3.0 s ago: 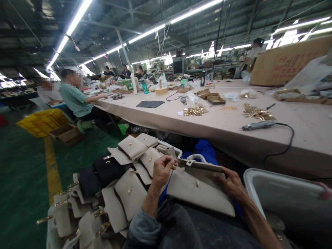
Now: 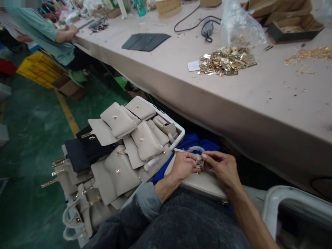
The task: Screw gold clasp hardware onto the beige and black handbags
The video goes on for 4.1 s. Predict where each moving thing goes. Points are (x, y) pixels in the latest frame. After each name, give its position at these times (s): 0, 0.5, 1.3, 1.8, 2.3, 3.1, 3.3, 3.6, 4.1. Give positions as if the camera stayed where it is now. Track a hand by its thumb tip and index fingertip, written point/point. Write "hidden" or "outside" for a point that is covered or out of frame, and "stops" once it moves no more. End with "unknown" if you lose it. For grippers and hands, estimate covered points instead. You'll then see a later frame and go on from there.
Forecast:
left hand: (200, 163)/(196, 159) (199, 166)/(198, 161) (201, 164)/(197, 159) (198, 159)/(200, 158) (199, 160)/(200, 165) (199, 159)/(199, 166) (198, 160)/(201, 163) (198, 168)/(201, 163) unknown
right hand: (203, 155)/(203, 155) (199, 158)/(199, 158) (198, 160)/(197, 160) (201, 161)/(198, 167) (201, 160)/(205, 172) (203, 155)/(206, 167) stops

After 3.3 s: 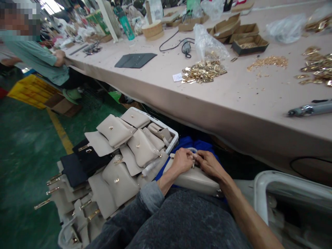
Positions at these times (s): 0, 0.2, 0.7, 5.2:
left hand: (191, 158)/(194, 160) (192, 165)/(194, 160) unknown

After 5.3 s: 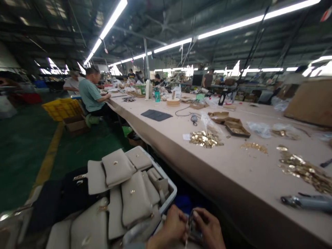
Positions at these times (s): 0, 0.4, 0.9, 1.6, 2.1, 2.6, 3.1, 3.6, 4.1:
beige handbag: (184, 245) outside outside outside outside outside outside stops
left hand: (188, 225)/(188, 217) (190, 225)/(191, 225) (190, 223)/(192, 225) (189, 224)/(191, 227) (188, 223)/(191, 226) (189, 224)/(191, 226) (191, 227)/(191, 225) (187, 225)/(191, 225) (190, 227)/(189, 222)
right hand: (195, 213)/(191, 213) (195, 214)/(193, 214) (191, 215)/(191, 217) (189, 216)/(190, 216) (190, 218)/(189, 217) stops

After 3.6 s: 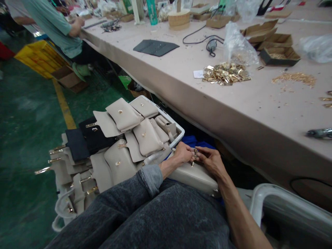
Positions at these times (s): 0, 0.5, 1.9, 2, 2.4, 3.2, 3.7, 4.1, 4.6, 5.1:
beige handbag: (193, 175) (194, 175) (196, 175) (195, 175) (195, 175) (204, 166) (205, 166) (205, 166) (206, 165) (207, 163)
gold clasp piece: (194, 156) (194, 156) (200, 154) (201, 154) (199, 154) (201, 151) stops
gray corded electric screwdriver: (322, 133) (322, 133) (322, 133) (322, 133) (322, 133) (322, 133) (324, 136) outside outside outside
left hand: (193, 155)/(197, 155) (196, 156)/(195, 153) (198, 156)/(198, 155) (198, 156)/(197, 156) (197, 157)/(197, 156) (205, 154)/(200, 158) unknown
right hand: (196, 153)/(195, 149) (197, 152)/(194, 150) (201, 153)/(196, 150) (201, 154)/(197, 151) (200, 155)/(197, 153) (204, 151)/(201, 149) outside outside outside outside

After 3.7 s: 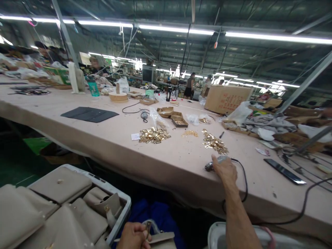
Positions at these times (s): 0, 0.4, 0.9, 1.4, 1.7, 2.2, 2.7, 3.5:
beige handbag: outside outside (159, 247) (160, 241) (159, 242) (159, 245) (158, 246) outside
gray corded electric screwdriver: (218, 163) (228, 162) (221, 154) (217, 152) (217, 152) (217, 153) (218, 153) (227, 162)
right hand: (214, 157)/(224, 160) (225, 157)/(226, 158) (220, 144)/(223, 150) (214, 144)/(218, 148) (214, 144)/(218, 149) (216, 144)/(220, 151) (216, 145)/(220, 151) (216, 157)/(216, 160)

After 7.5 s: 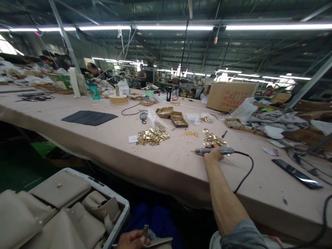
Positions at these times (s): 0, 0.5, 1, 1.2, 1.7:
gray corded electric screwdriver: (216, 150) (221, 156) (201, 195) (185, 208) (169, 219)
right hand: (214, 143)/(219, 149) (218, 148)/(222, 152) (199, 180)/(202, 183) (180, 197)/(185, 199) (159, 210)/(166, 210)

